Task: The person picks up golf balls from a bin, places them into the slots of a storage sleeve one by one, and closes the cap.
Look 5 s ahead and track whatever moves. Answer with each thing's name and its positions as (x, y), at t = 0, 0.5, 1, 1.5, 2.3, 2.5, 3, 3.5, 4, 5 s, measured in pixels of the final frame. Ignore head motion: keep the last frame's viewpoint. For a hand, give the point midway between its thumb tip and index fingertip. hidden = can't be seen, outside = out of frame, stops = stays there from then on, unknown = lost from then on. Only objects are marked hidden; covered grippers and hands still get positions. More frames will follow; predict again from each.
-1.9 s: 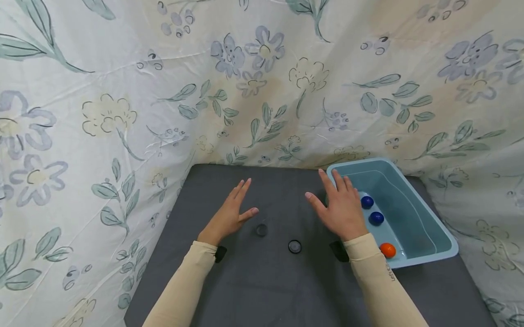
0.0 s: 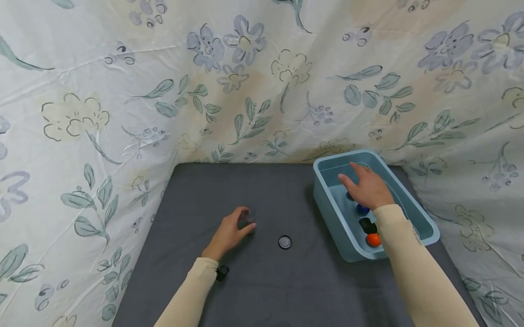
blue golf ball: (350, 195) hidden hidden hidden (350, 184) (349, 180) (328, 173) (307, 180) (283, 196) (259, 217)
left hand: (254, 219) (256, 216) (255, 215) (255, 215) (258, 218) (258, 217) (262, 216) (264, 216) stops
right hand: (348, 169) (350, 180) (356, 191) (358, 197) (353, 187) (351, 181) (330, 175) (307, 181) (283, 197) (268, 207)

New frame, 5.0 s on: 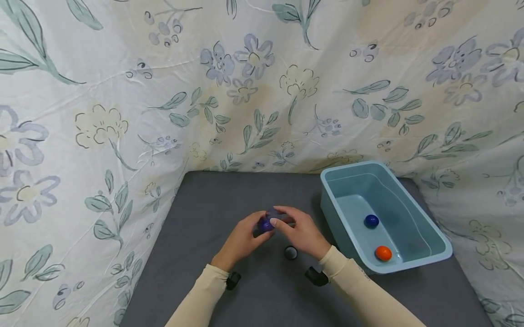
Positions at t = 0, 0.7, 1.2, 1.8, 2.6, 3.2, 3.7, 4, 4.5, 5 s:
blue golf ball: (265, 224) (258, 234) stops
blue golf ball: (371, 222) (371, 222) (371, 222) (371, 222) (371, 222) (371, 222) (369, 216) (369, 212) (367, 207) (357, 193)
right hand: (274, 216) (289, 198) (323, 179) (346, 173) (363, 192) (374, 209) unknown

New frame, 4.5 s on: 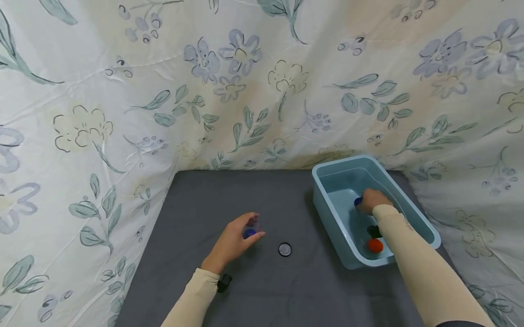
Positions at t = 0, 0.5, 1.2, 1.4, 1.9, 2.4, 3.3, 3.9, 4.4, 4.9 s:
blue golf ball: (359, 203) (349, 191) (332, 183) (320, 187) (297, 198) (276, 212) (260, 231) stops
right hand: (364, 207) (349, 194) (332, 184) (319, 187) (294, 197) (275, 211) (278, 207) (319, 184) (343, 190) (353, 214)

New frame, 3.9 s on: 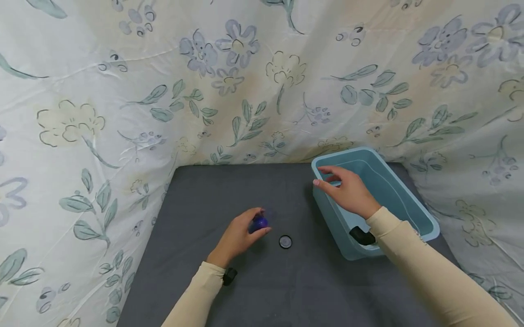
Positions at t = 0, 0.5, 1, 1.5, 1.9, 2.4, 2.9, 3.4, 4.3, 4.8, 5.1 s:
orange golf ball: (375, 236) (375, 236) (375, 236) (375, 236) (375, 236) (376, 235) (369, 238) (360, 219) (332, 189) (291, 203) (268, 215)
right hand: (319, 176) (343, 182) (353, 206) (367, 227) (375, 232) (379, 232) (373, 237) (368, 224) (335, 190) (292, 203) (270, 216)

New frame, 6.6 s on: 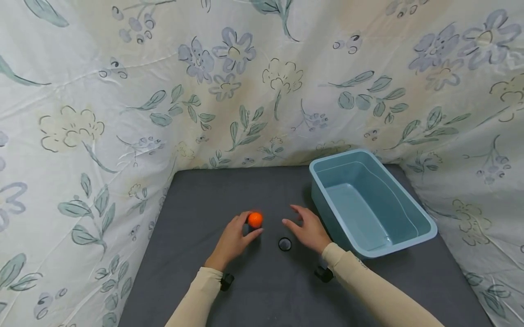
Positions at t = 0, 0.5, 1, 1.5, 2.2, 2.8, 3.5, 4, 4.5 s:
orange golf ball: (255, 220) (252, 223) (250, 226) (250, 227) (249, 227) (246, 230) hidden hidden hidden
black round cap: (284, 244) (284, 244) (284, 244) (283, 246) (282, 235) (267, 227) (246, 226) stops
clear plastic storage sleeve: (253, 225) (250, 229) (248, 231) (248, 231) (248, 232) (248, 238) stops
left hand: (260, 224) (257, 228) (256, 229) (256, 230) (255, 226) (252, 221) (244, 222) stops
right hand: (288, 214) (293, 224) (284, 241) (283, 249) (281, 234) (266, 229) (247, 229) stops

